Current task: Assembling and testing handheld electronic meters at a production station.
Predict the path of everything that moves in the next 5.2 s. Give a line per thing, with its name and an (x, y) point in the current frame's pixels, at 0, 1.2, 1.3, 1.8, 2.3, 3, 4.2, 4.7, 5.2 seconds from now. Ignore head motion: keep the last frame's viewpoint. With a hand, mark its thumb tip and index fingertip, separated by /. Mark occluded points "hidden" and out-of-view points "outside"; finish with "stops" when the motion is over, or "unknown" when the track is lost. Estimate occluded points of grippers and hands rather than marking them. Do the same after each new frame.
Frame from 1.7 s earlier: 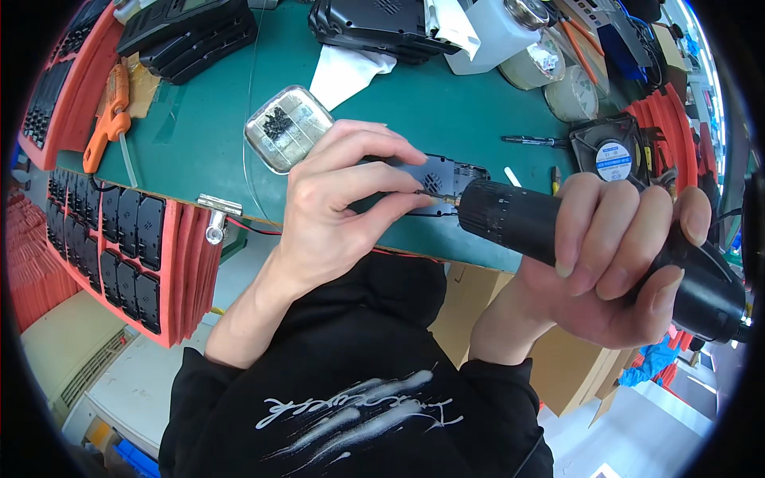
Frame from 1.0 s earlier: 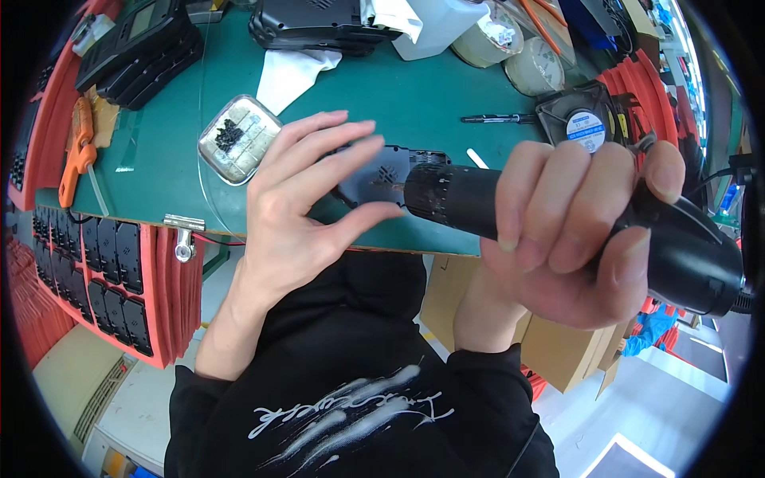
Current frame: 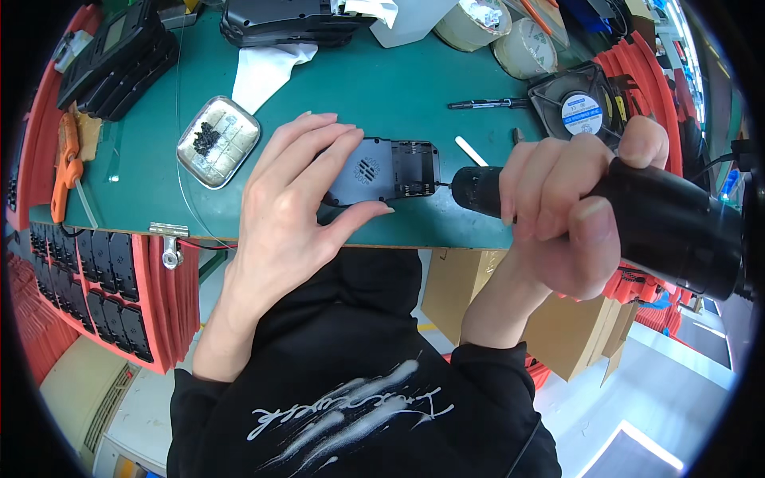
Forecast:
black electric screwdriver: (598, 209) (553, 9) stops
black handheld meter: (377, 171) (375, 160) (379, 174) (393, 179) (373, 179) (320, 156) (259, 134) hidden hidden
left hand: (365, 206)/(356, 138) (365, 208)/(345, 137) (370, 219)/(355, 140) (302, 188)/(302, 145) (304, 168)/(311, 128) (303, 166)/(316, 113) (254, 170)/(233, 100) (44, 222)/(52, 155) unknown
right hand: (603, 212)/(628, 141) (604, 86)/(612, 71) (466, 209)/(512, 118) (429, 240)/(465, 174) (431, 200)/(450, 172) (324, 240)/(324, 236) (384, 175)/(384, 164) (380, 175)/(380, 165) (393, 261)/(382, 254)

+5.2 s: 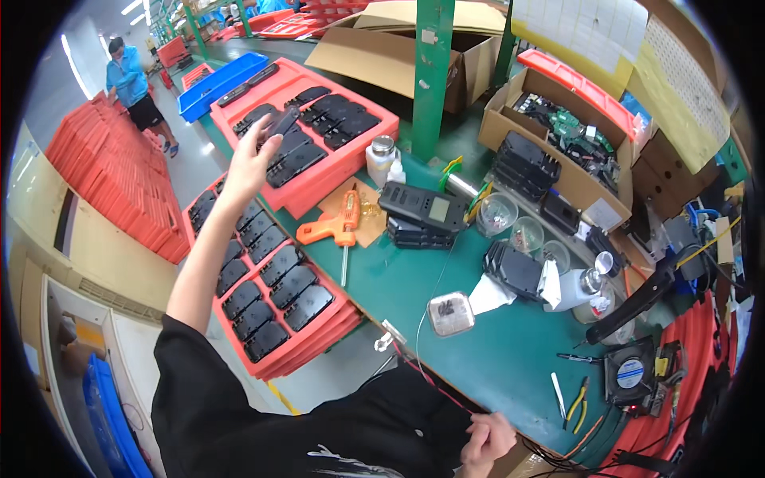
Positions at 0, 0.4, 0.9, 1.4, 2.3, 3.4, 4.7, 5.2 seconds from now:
black electric screwdriver: (633, 304) (633, 304) (633, 304) (633, 304) (633, 304) (633, 304) (637, 411) (612, 407)
black handheld meter: (280, 124) (287, 85) (298, 79) (296, 77) (296, 77) hidden hidden hidden
black handheld meter: (233, 94) (233, 94) (233, 94) (236, 95) (248, 79) (508, 373) (518, 386) (516, 385)
left hand: (274, 133)/(274, 119) (293, 98)/(280, 95) (302, 94)/(298, 93) (236, 102)/(217, 87) (281, 106)/(245, 76) (495, 413)/(497, 323) (490, 397)/(520, 364) (490, 400)/(520, 368)
right hand: (482, 422)/(478, 416) (559, 439)/(553, 412) (568, 437)/(567, 420) (579, 409)/(579, 396) (568, 435)/(569, 419) (608, 392)/(618, 378) (647, 432)/(655, 376) (613, 399)/(632, 380)

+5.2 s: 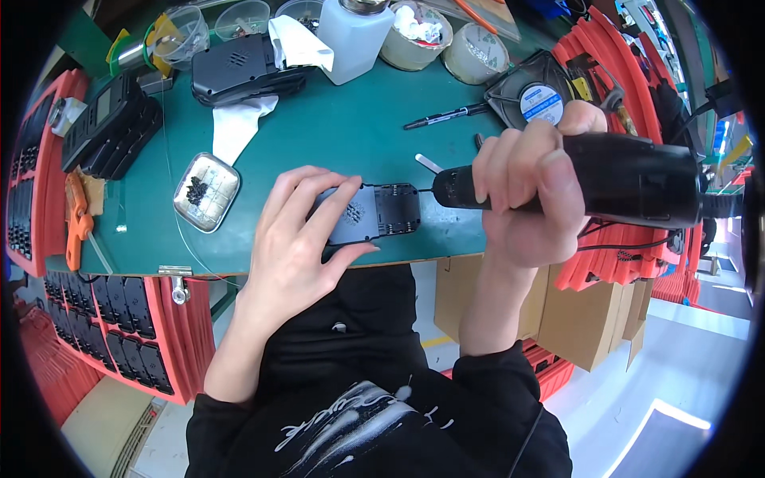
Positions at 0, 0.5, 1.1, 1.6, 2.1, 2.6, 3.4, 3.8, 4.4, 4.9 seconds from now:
black electric screwdriver: (568, 179) (555, 190) (552, 185) (561, 243) (546, 243) (566, 249) (548, 233) (553, 237) (535, 257) (523, 180)
left hand: (359, 248)/(355, 184) (360, 247)/(358, 183) (360, 247)/(355, 186) (374, 234)/(369, 215) (359, 234)/(353, 220) (216, 192)/(201, 172) (354, 246)/(348, 182) (353, 246)/(347, 184) (357, 245)/(348, 230) (218, 200)/(206, 186)
right hand: (559, 161)/(574, 109) (527, 173)/(547, 111) (495, 133)/(550, 113) (666, 266)/(654, 181) (662, 285)/(648, 180) (623, 265)/(629, 183) (549, 236)/(564, 172) (538, 212)/(557, 166) (651, 280)/(639, 177) (568, 159)/(557, 66)

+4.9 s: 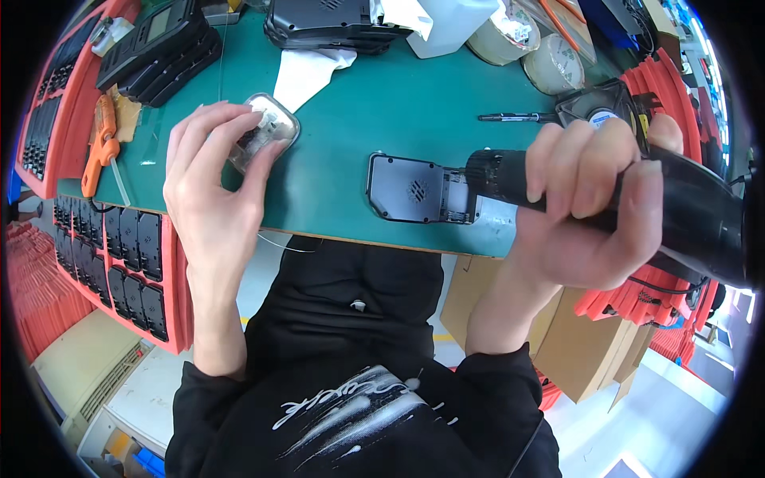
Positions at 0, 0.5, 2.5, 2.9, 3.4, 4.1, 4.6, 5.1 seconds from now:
black electric screwdriver: (616, 201) (597, 166) (580, 280) (587, 274) (612, 279) (594, 163) (558, 111) (554, 104)
left hand: (268, 147)/(260, 130) (411, 229)/(415, 160) (406, 227)/(430, 162) (405, 226)/(429, 165) (378, 220)/(374, 204) (279, 162)/(268, 137) (393, 239)/(396, 189) (392, 231)/(394, 186)
right hand: (655, 193)/(663, 110) (590, 135)/(596, 74) (523, 267)/(579, 201) (515, 224)/(577, 181) (677, 301)/(695, 180) (606, 121)/(595, 21) (491, 61)/(513, 12) (426, 50)/(478, 22)

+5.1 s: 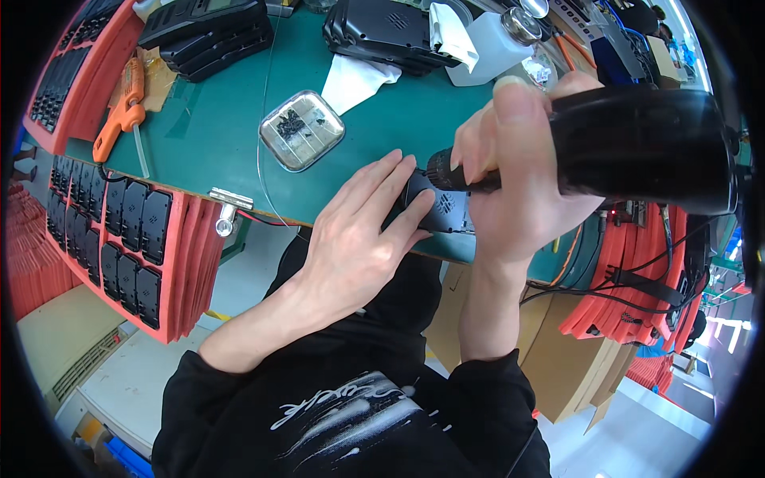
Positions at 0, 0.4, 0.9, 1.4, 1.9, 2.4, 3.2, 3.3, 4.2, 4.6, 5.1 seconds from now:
black electric screwdriver: (583, 146) (596, 202) (594, 221) (579, 242) (569, 255) (588, 258) (619, 266) (618, 266) (599, 81) (579, 87) (579, 87)
black handheld meter: (442, 206) (444, 203) (444, 203) (442, 199) (445, 200) (448, 200) (448, 200) (448, 200) (447, 202) (423, 176) (420, 160)
left hand: (414, 237)/(423, 196) (388, 197)/(385, 176) (349, 165)/(343, 151) (410, 229)/(448, 169) unknown
right hand: (499, 89)/(540, 76) (645, 187)/(644, 110) (655, 234)/(661, 123) (550, 244)/(585, 152) (475, 252)/(544, 181) (574, 239)/(607, 161) (678, 299)/(692, 198) (680, 300)/(693, 199) (589, 97)/(615, 98) (441, 231)/(482, 200) (440, 234)/(451, 212)

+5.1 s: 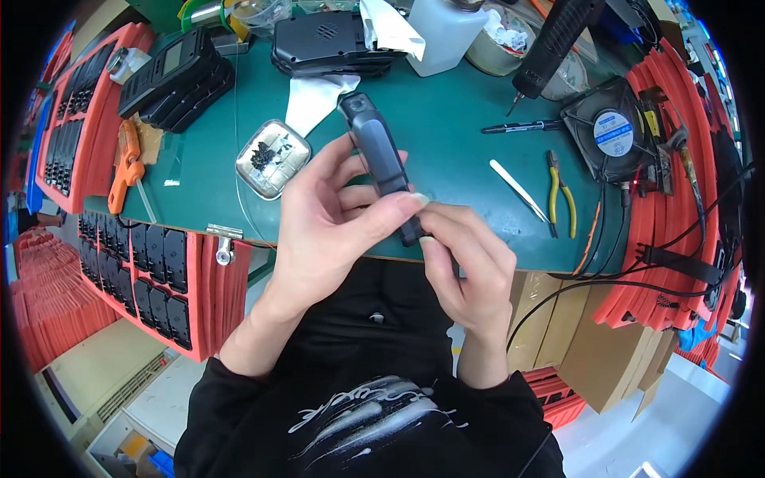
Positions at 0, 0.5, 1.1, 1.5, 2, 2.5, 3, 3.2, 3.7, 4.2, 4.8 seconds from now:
black handheld meter: (382, 167) (402, 164) (400, 194) (404, 208) (408, 206) (415, 202) stops
metal tweezers: (519, 190) (519, 190) (519, 190) (519, 190) (518, 187) (517, 185) (414, 246) (295, 214) (314, 234) (320, 239) (334, 207)
soldering iron: (690, 170) (690, 170) (690, 170) (690, 170) (690, 170) (690, 170) (690, 170) (690, 170) (693, 183) (683, 277) (464, 274)
left hand: (415, 203)/(379, 132) (433, 237)/(376, 131) (402, 236)/(366, 146) (373, 244)/(360, 179) (379, 246)/(363, 179) (369, 246)/(361, 190) (383, 256)/(389, 222) (285, 217)/(295, 206) (319, 236)/(319, 223) (344, 239)/(346, 225) (355, 214)/(356, 207)
right hand: (424, 239)/(427, 216) (444, 232)/(445, 206) (472, 212)/(482, 198) (465, 211)/(476, 197) (475, 185)/(479, 170) (549, 205)/(552, 199) (502, 238)/(507, 220) (687, 235)/(674, 199) (709, 191)/(689, 161) (678, 272)/(676, 264) (457, 293)/(487, 264)

